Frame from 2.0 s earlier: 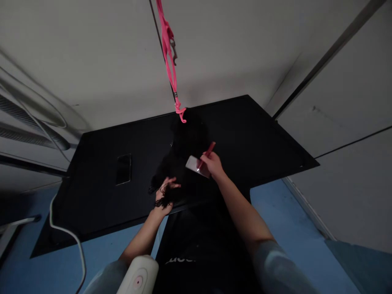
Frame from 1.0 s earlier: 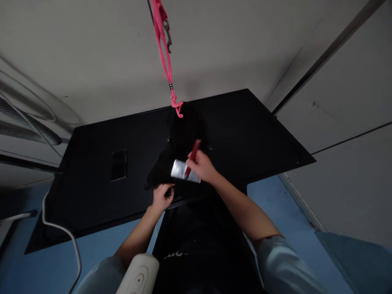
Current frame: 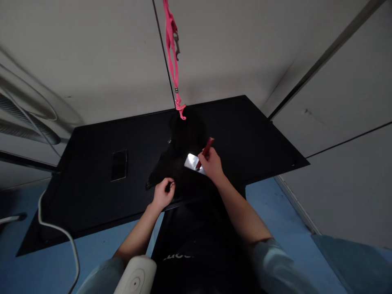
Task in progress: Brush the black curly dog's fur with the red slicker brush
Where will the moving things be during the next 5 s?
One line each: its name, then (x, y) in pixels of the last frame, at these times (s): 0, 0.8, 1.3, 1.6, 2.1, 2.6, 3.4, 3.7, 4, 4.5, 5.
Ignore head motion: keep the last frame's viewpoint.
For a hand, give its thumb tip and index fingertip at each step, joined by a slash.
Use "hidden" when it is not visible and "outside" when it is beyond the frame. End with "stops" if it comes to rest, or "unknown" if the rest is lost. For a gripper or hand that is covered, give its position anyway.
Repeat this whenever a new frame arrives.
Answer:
red slicker brush: (200, 161) (196, 162) (190, 168) (189, 164) (187, 164) (193, 148) (203, 145) (204, 145) (194, 152) (195, 151) (188, 160)
left hand: (173, 184)/(174, 182) (173, 185)/(175, 184) (173, 186)/(175, 185) (175, 188)/(177, 186) (178, 189)/(181, 186) (180, 190)/(183, 187) (181, 189)/(183, 188) (183, 186)/(182, 177) (181, 187)/(184, 184) stops
right hand: (198, 156)/(200, 152) (194, 156)/(196, 153) (191, 156)/(192, 153) (188, 155)/(189, 152) (186, 154)/(186, 149) (189, 150)/(190, 145) (200, 145)/(202, 141) (200, 145)/(202, 141) (192, 151)/(192, 145) (194, 147)/(195, 143) (186, 153)/(186, 150)

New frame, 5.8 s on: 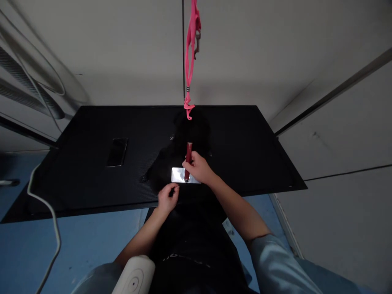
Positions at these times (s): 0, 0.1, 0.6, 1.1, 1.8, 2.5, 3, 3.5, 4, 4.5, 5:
red slicker brush: (187, 170) (195, 161) (191, 171) (194, 163) (188, 167) (188, 151) (186, 155) (182, 170) (201, 152) (194, 156) (185, 168)
left hand: (177, 187)/(178, 186) (177, 188)/(179, 187) (178, 185)/(172, 173) (181, 184)/(172, 172) (178, 185)/(170, 171) (178, 185)/(168, 172) (178, 184)/(170, 171) (178, 184)/(169, 172) (174, 181)/(170, 176) (178, 183)/(171, 172) (180, 183)/(170, 171)
right hand: (189, 157)/(191, 154) (194, 156)/(197, 153) (193, 160)/(195, 157) (195, 157)/(197, 151) (190, 155)/(192, 153) (187, 148)/(189, 144) (184, 150)/(186, 147) (183, 157)/(185, 154) (198, 151)/(200, 147) (191, 149)/(192, 147) (186, 152)/(188, 150)

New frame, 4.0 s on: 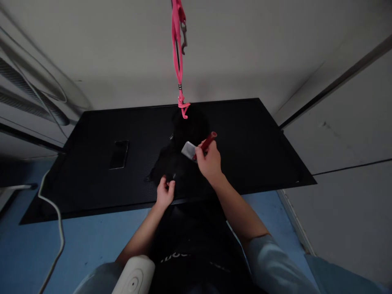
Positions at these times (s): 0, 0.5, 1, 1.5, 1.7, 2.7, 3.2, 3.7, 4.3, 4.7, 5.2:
red slicker brush: (197, 150) (190, 155) (182, 168) (192, 150) (197, 148) (191, 156) (190, 166) (204, 161) (174, 186) (172, 201) (179, 193)
left hand: (173, 181)/(170, 176) (177, 183)/(170, 172) (179, 183)/(169, 171) (180, 184)/(169, 170) (179, 184)/(169, 170) (175, 183)/(169, 169) (173, 183)/(167, 178) (168, 173)/(171, 167) (169, 171)/(166, 171) stops
right hand: (193, 150)/(196, 146) (186, 148)/(188, 146) (182, 152)/(184, 150) (189, 146)/(192, 142) (195, 145)/(197, 142) (186, 150)/(188, 148) (199, 152)/(200, 150) (220, 170)/(208, 164) (176, 201)/(168, 201) (174, 213)/(167, 213) (173, 208)/(168, 206)

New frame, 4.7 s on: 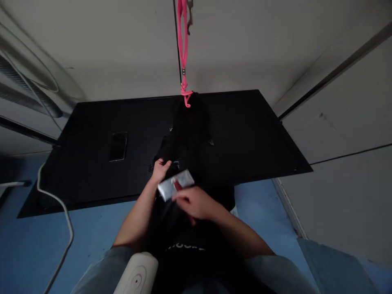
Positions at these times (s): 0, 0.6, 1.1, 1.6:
red slicker brush: (178, 189) (184, 182) (178, 210) (183, 172)
right hand: (180, 199)/(173, 200) (179, 196)/(173, 194) (177, 208)/(170, 207) (180, 197)/(173, 194)

